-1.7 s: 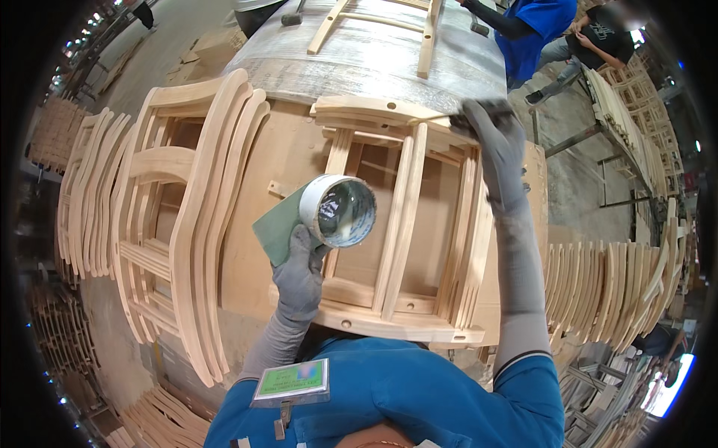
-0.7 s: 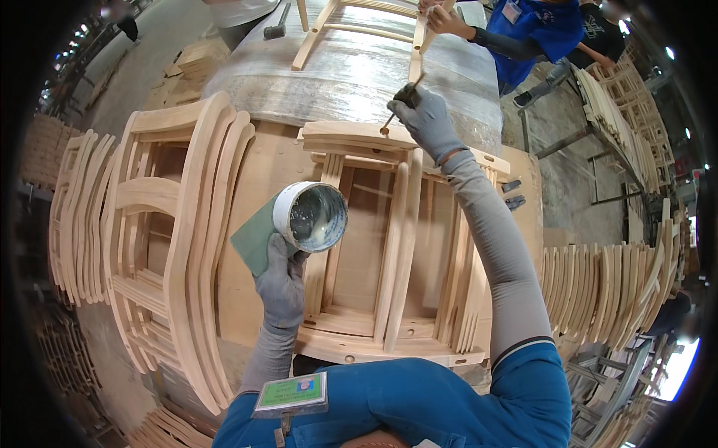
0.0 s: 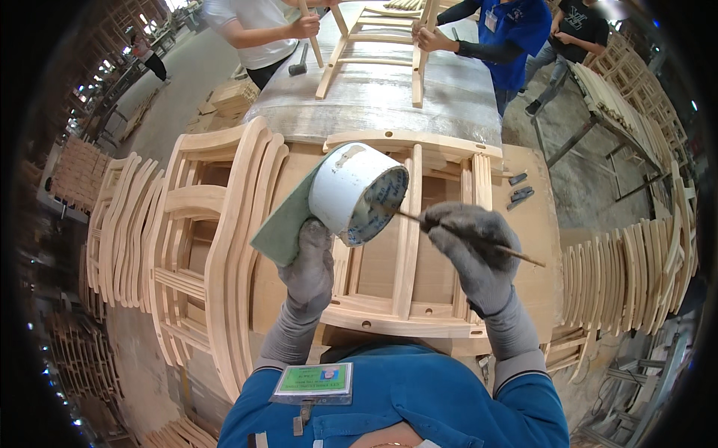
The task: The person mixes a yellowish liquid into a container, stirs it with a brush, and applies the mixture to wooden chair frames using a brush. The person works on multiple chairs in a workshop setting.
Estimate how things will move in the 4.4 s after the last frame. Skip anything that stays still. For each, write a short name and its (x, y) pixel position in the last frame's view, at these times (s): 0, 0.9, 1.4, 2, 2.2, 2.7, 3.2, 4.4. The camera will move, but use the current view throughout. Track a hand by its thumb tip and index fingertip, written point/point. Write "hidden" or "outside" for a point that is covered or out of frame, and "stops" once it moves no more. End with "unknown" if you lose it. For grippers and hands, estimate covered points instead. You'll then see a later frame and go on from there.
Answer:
white cup with green handle and dark interior: (356, 195) (396, 166) (377, 170) (365, 174) (360, 176) (358, 177) (374, 172) (402, 242)
thin wooden glue brush: (466, 236) (479, 246) (519, 134) (507, 134) (500, 128) (504, 129) (510, 146) (515, 305)
left hand: (310, 226)/(303, 196) (341, 197)/(342, 167) (343, 181)/(342, 168) (334, 185)/(333, 173) (328, 187)/(328, 176) (327, 189)/(322, 175) (339, 183)/(341, 170) (338, 277)/(335, 253)
right hand: (434, 239)/(444, 226) (479, 260)/(494, 246) (525, 127)/(524, 130) (502, 125)/(505, 130) (490, 123)/(496, 128) (494, 122)/(498, 128) (514, 138)/(513, 142) (489, 305)/(514, 292)

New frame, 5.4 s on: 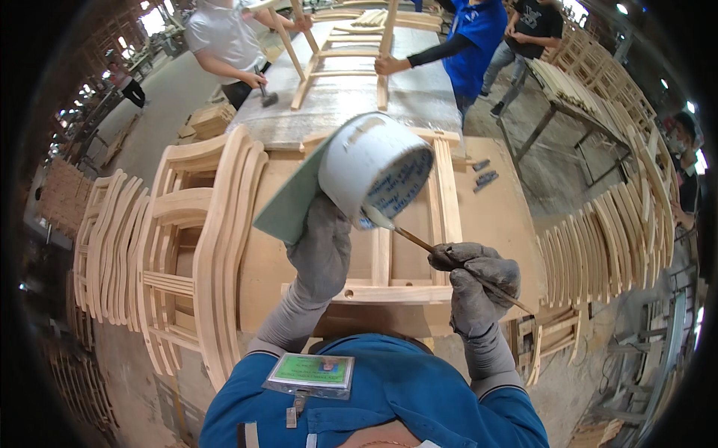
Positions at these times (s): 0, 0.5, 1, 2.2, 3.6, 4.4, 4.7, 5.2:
white cup with green handle and dark interior: (374, 170) (396, 242) (364, 241) (337, 234) (307, 243) (314, 259) (326, 304) (430, 414)
thin wooden glue brush: (451, 261) (499, 289) (497, 295) (502, 260) (482, 139) (505, 376) (492, 416) outside
left hand: (318, 213)/(314, 184) (380, 276)/(379, 245) (353, 275)/(349, 245) (330, 263)/(321, 237) (309, 264)/(300, 248) (289, 266)/(304, 251) (291, 299)/(316, 288) (412, 409)/(430, 401)
right hand: (450, 280)/(468, 265) (514, 287)/(511, 283) (506, 291)/(506, 290) (497, 256)/(498, 256) (482, 141)/(487, 141) (514, 371)/(513, 369) (501, 422)/(499, 418) outside

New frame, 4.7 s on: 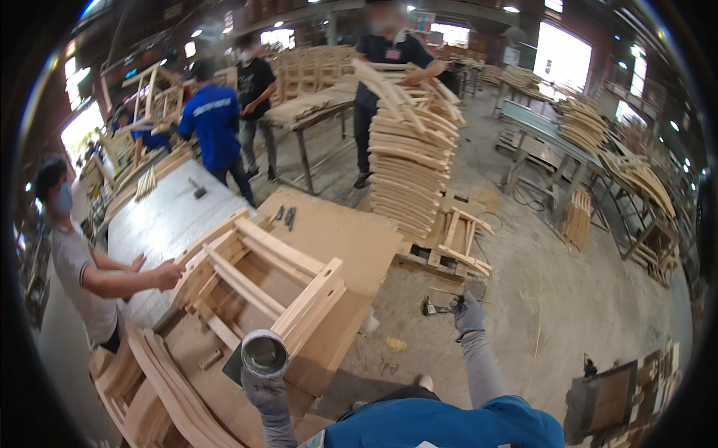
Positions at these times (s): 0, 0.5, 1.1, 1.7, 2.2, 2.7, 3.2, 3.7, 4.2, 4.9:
white cup with green handle and dark interior: (263, 354) (410, 336) (562, 344) (634, 354) (645, 383) (650, 393) (655, 379) (658, 373) (657, 378) (643, 391)
thin wooden glue brush: (458, 296) (530, 329) (579, 419) (629, 401) (624, 439) hidden hidden (629, 415) (621, 421) hidden
left hand: (242, 371)/(247, 351) (378, 340)/(386, 328) (549, 341)/(555, 344) (631, 345)/(632, 347) (645, 375)/(642, 379) (649, 390)/(647, 392) (653, 378)/(650, 381) (654, 373)/(652, 375) (654, 377)/(651, 381) (638, 392)/(637, 394)
right hand: (467, 290)/(463, 290) (545, 328)/(543, 330) (590, 424)/(589, 423) (641, 400)/(643, 397) unknown

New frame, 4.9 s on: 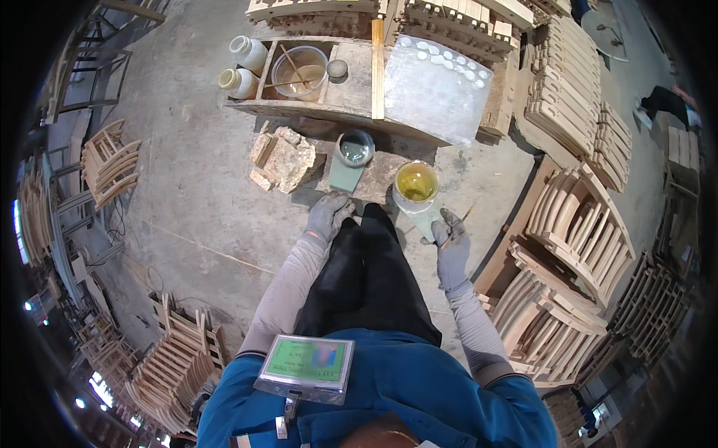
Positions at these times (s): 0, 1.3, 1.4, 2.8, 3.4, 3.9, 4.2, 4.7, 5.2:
thin wooden glue brush: (460, 222) (380, 154) (387, 167) stops
yellow-stained glue cup with pale handle: (415, 187) (261, 265) (258, 268) (192, 314) (130, 362) (150, 404) (146, 411) (138, 406) (136, 404)
white plastic bottle: (249, 53) (249, 53) (249, 53) (235, 48) hidden hidden hidden (110, 439) (108, 434)
left hand: (343, 196)/(346, 196) (282, 295)/(284, 278) (280, 297)/(282, 280) (211, 347)/(208, 337) (160, 378)/(145, 365) (155, 403)/(137, 380) (150, 404)/(131, 381) (144, 393)/(126, 372) (142, 389)/(121, 369)
right hand: (438, 226)/(444, 213) (377, 165)/(359, 155) (363, 155)/(345, 141) (238, 45)/(231, 20) unknown

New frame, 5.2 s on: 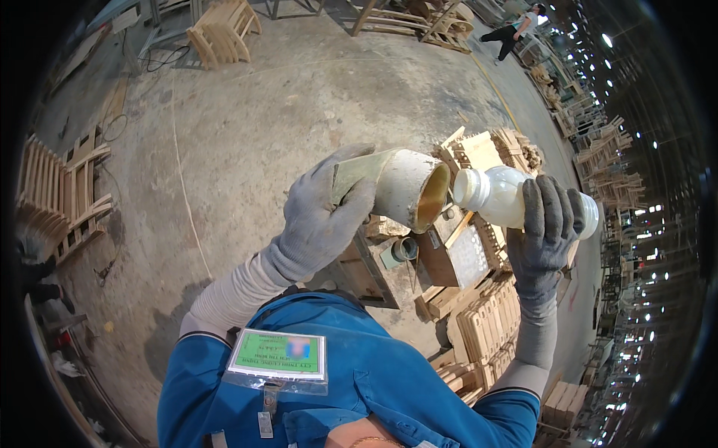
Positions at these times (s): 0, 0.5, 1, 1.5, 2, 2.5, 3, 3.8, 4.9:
yellow-stained glue cup with pale handle: (412, 190) (409, 194) (412, 200) (417, 210) (418, 215) (417, 221) (413, 218) (403, 224) (406, 232)
white plastic bottle: (522, 200) (526, 205) (525, 212) (515, 219) (517, 226) (517, 232) (511, 226) (505, 227) (490, 248)
left hand: (363, 185)/(363, 150) (366, 191)/(365, 156) (364, 194)/(364, 160) (363, 195)/(370, 168) (358, 200)/(364, 169) (353, 209)/(361, 177) (350, 206)/(357, 175) (342, 206)/(353, 184) (358, 227)/(357, 190)
right hand: (518, 206)/(529, 183) (529, 210)/(536, 187) (526, 220)/(542, 194) (511, 225)/(534, 203) (509, 232)/(539, 212) (500, 238)/(537, 215) (496, 235)/(534, 209) (494, 235)/(526, 209) (481, 256)/(508, 229)

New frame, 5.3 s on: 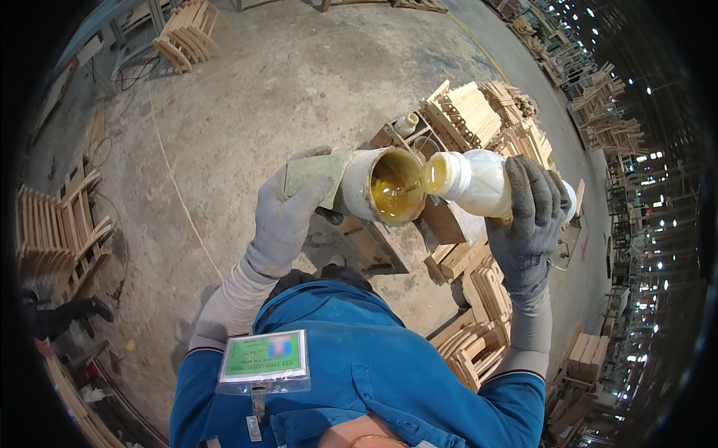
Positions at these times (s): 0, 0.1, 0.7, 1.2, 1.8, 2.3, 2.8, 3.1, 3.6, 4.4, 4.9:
thin wooden glue brush: (416, 231) (416, 231) (416, 231) (416, 231) (416, 231) (416, 231) (416, 231) (416, 231) (416, 231) (410, 233) (386, 253)
yellow-stained glue cup with pale handle: (384, 186) (384, 186) (384, 186) (388, 182) (390, 171) (407, 159) (399, 159) (352, 176) (319, 204) (299, 239) (194, 362)
white plastic bottle: (497, 186) (498, 186) (480, 189) (469, 192) (460, 190) (452, 187) (487, 125) (464, 103) (417, 120) (417, 120) hidden
left hand: (325, 178)/(329, 152) (326, 180)/(329, 152) (328, 183)/(327, 148) (335, 182)/(330, 146) (347, 173)/(340, 142) (368, 163)/(365, 134) (358, 161)/(356, 147) (329, 198)/(319, 183) (314, 238)/(302, 227) (294, 278)/(278, 270) (217, 394)/(209, 373)
right hand: (491, 197)/(510, 161) (492, 198)/(508, 161) (478, 205)/(496, 164) (467, 208)/(480, 167) (458, 207)/(462, 164) (457, 220)/(451, 165) (485, 140)/(487, 111) (455, 103)/(476, 94) (427, 133)/(439, 125) (409, 242)/(416, 241) (377, 268)/(380, 264)

